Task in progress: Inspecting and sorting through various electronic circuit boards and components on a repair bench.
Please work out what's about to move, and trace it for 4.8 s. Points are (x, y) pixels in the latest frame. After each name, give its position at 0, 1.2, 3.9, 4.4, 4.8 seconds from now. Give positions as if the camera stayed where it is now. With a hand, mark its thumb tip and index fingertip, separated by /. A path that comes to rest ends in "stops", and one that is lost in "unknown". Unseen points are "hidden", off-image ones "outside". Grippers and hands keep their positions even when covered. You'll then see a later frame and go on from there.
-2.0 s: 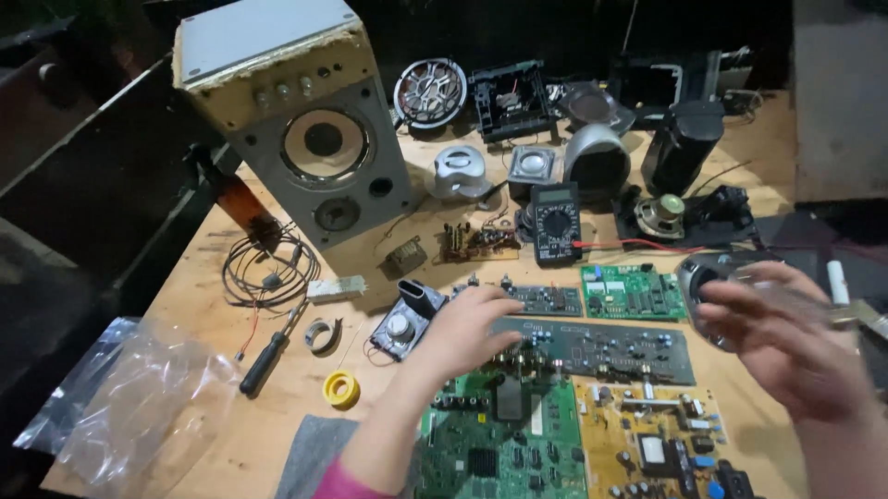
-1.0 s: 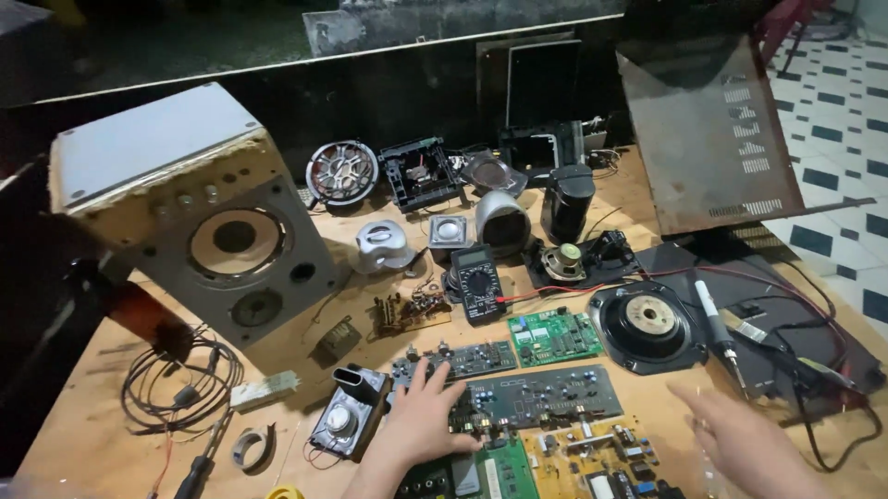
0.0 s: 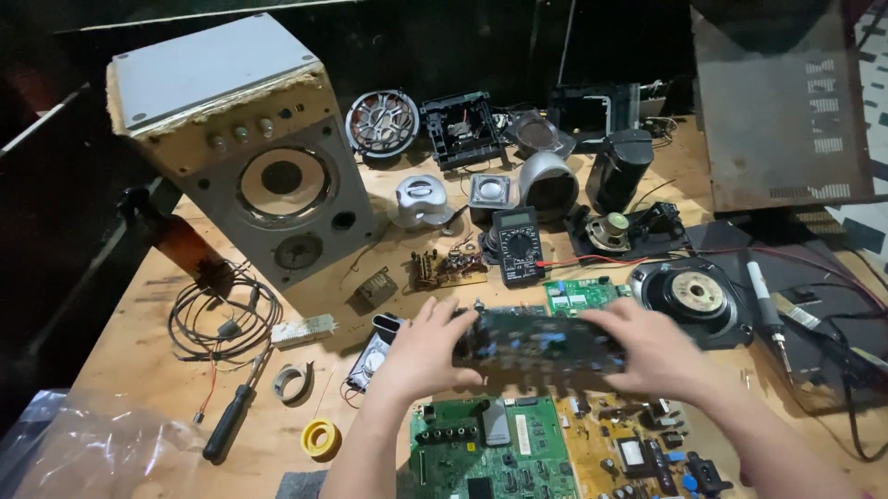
long dark circuit board: (534, 347) hidden (728, 394) (767, 416) (797, 441)
short dark circuit board: (502, 309) (502, 309) (491, 325) (543, 351) (622, 448)
small black rectangular speaker: (377, 355) (394, 353) (360, 348) stops
left hand: (481, 384)/(478, 314) (396, 350)/(379, 295) (466, 343)/(479, 298) (517, 389)/(513, 335) (578, 466)/(614, 428)

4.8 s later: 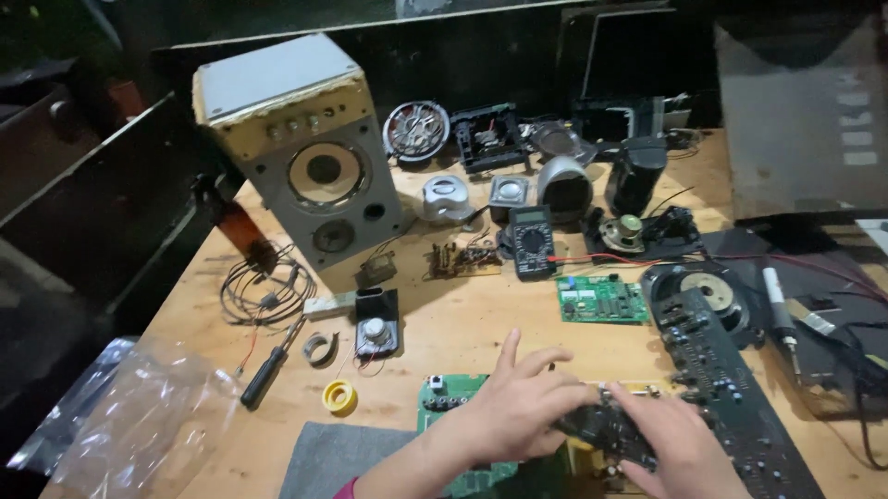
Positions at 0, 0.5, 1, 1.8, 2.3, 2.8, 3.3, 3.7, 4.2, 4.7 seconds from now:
short dark circuit board: (604, 423) (742, 407) (739, 407) (734, 407) outside (478, 485) stops
large green circuit board: (465, 423) (495, 440) (484, 394) (457, 369) (455, 358) (452, 360) (454, 363) (452, 362) (450, 362) (458, 332)
yellow circuit board: (610, 464) (610, 464) (610, 464) (610, 464) (610, 464) (620, 426) (623, 428) (615, 424) stops
left hand: (556, 429)/(589, 394) (477, 414)/(476, 370) (453, 367)/(438, 362) (431, 377)/(408, 366) (442, 375)/(412, 359) (438, 403)/(432, 364) (422, 372)/(425, 375) (421, 410)/(437, 372) (411, 410)/(435, 370) (423, 373)/(443, 351)
right hand: (625, 466)/(615, 386) (748, 468)/(794, 407) unknown

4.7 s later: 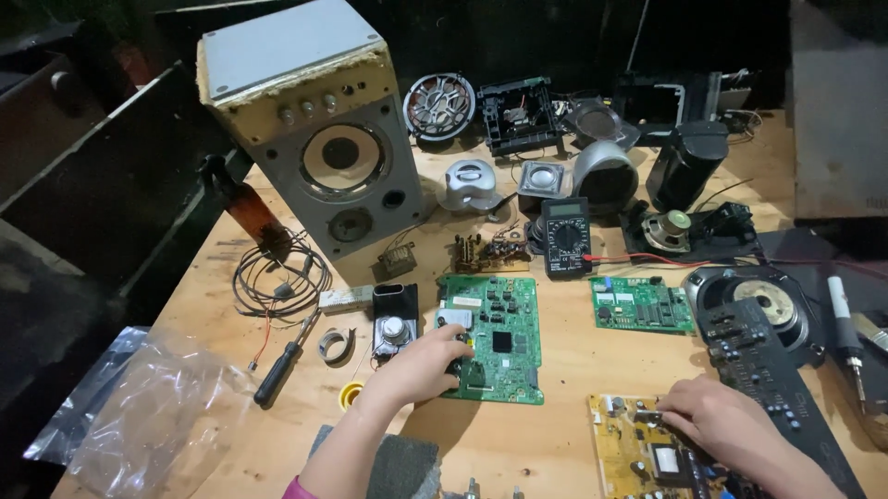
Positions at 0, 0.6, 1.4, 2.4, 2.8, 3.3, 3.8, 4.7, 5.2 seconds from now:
short dark circuit board: (493, 495) (493, 495) (493, 495) (493, 495) (493, 495) (493, 495) (493, 495) (493, 495) outside
yellow circuit board: (662, 453) (658, 457) (660, 457) (680, 476) (673, 486) (653, 458) (630, 327) (616, 320) (616, 320)
small green circuit board: (641, 305) (641, 305) (641, 305) (630, 308) (610, 305) (816, 409) (709, 497) (612, 413) (607, 403)
left hand: (450, 380)/(472, 356) (451, 381)/(471, 364) (459, 390)/(474, 368) outside/(645, 448) outside/(688, 445) outside/(656, 410) (611, 376)/(636, 297) (517, 452)/(538, 380) outside
right hand: (662, 417)/(659, 414) (660, 424)/(664, 430) (666, 422)/(662, 411) (652, 333)/(604, 271) (635, 338)/(591, 270) (835, 484)/(832, 354) outside/(712, 452) (647, 445)/(599, 375) (637, 439)/(601, 358)

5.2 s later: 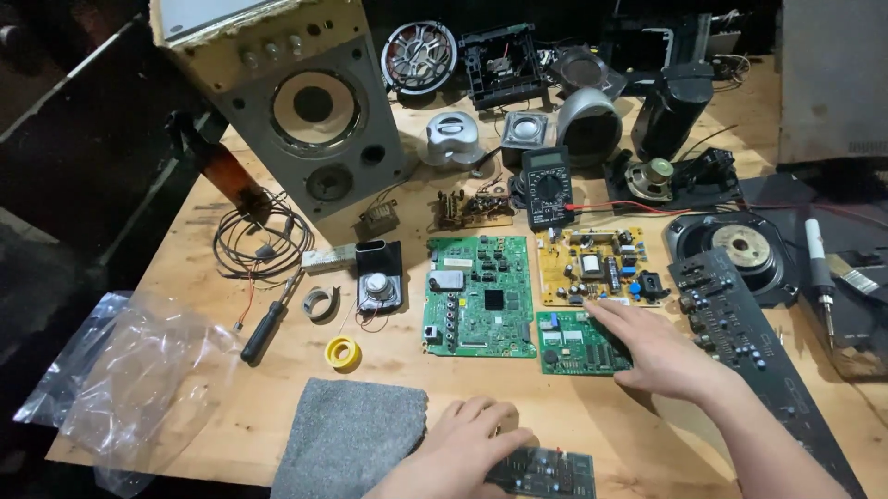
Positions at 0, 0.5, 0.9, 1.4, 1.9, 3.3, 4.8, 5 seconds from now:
long dark circuit board: (760, 371) (760, 371) (760, 376) (757, 379) (782, 372) (556, 434) (550, 419) (550, 424)
short dark circuit board: (516, 470) (513, 415) (508, 414) (508, 414) (508, 414) (624, 378) (701, 376) (698, 378)
grey cloth: (350, 437) (350, 437) (354, 440) (348, 438) (326, 393) stops
left hand: (504, 488)/(531, 436) (509, 452)/(526, 403) (401, 482)/(395, 382) (335, 401)/(330, 372) (388, 399)/(367, 374) (567, 395)/(580, 354) (519, 465)/(532, 414) (519, 469)/(534, 420)
right hand: (618, 377)/(585, 303) (683, 381)/(675, 309) (797, 420)/(824, 365) (795, 410)/(783, 390) (818, 429)/(802, 403) (667, 427)/(666, 352) (683, 380)/(720, 333) (688, 383)/(717, 344)

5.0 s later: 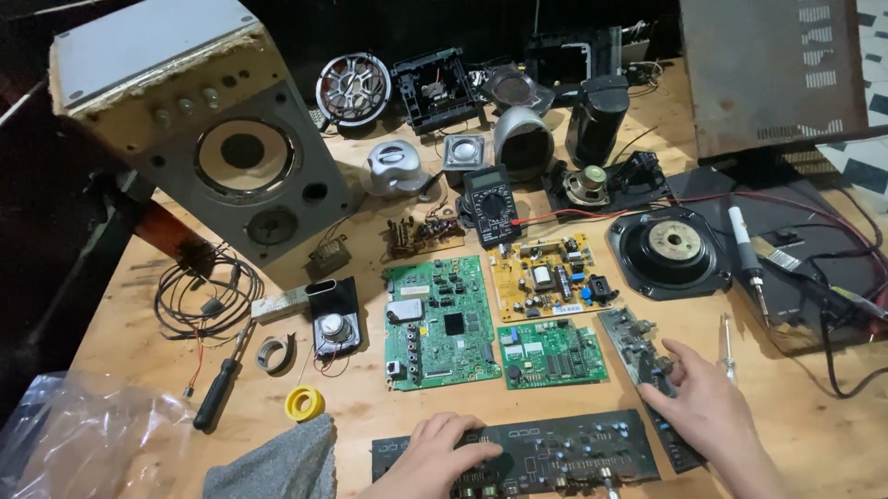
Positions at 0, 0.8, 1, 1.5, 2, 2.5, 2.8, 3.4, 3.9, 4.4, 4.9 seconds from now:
long dark circuit board: (516, 455) (513, 457) (527, 452) (514, 454) (517, 451) (514, 454) (514, 453) (508, 434) (514, 431) stops
short dark circuit board: (652, 381) (641, 348) (661, 352) (648, 348) (651, 345) (625, 316) (625, 316) (625, 316) (650, 349) (639, 334) (639, 323)
left hand: outside/(502, 450) outside/(501, 451) (467, 495)/(504, 442) (455, 498)/(496, 447) outside/(490, 449) outside/(493, 445) outside/(491, 442) (451, 481)/(484, 429) (460, 476)/(489, 427) (486, 470)/(495, 415) (475, 455)/(505, 405)
right hand: (645, 386)/(666, 342) (638, 349)/(664, 322) (659, 352)/(684, 322) (659, 361)/(676, 318) (660, 368)/(674, 327) (590, 385)/(573, 315) (590, 383)/(577, 314) (590, 387)/(565, 318) (641, 358)/(637, 300) (650, 379)/(663, 318) (630, 343)/(669, 298)

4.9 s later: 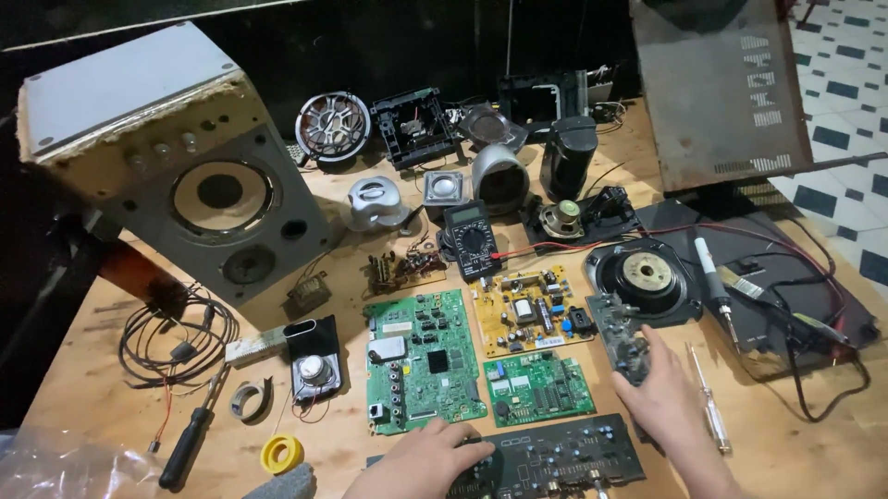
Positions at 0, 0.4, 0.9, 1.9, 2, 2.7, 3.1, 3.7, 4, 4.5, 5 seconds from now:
long dark circuit board: (511, 463) (511, 463) (511, 463) (511, 463) (511, 463) outside outside (523, 497) stops
short dark circuit board: (624, 353) (625, 348) (653, 377) (603, 371) (604, 372) (474, 435) (429, 457) (454, 445) (454, 446) (453, 444) (464, 439)
small green circuit board: (538, 387) (538, 387) (538, 387) (538, 387) (538, 387) (538, 387) (538, 387) (538, 387) (538, 387) (559, 381) (568, 379)
left hand: outside/(496, 445) (457, 498)/(493, 448) outside/(491, 451) outside/(493, 461) outside/(493, 466) outside/(437, 498) (405, 492)/(401, 446) (398, 486)/(401, 443) (398, 487)/(398, 447) (396, 489)/(395, 453) (406, 479)/(412, 439)
right hand: (616, 373)/(650, 326) (628, 381)/(652, 328) (691, 414)/(670, 355) (640, 403)/(621, 347) (636, 403)/(621, 347) (514, 454)/(477, 402) (475, 478)/(441, 419) outside/(575, 456) (595, 449)/(570, 396) (599, 415)/(565, 350) (608, 412)/(577, 352)

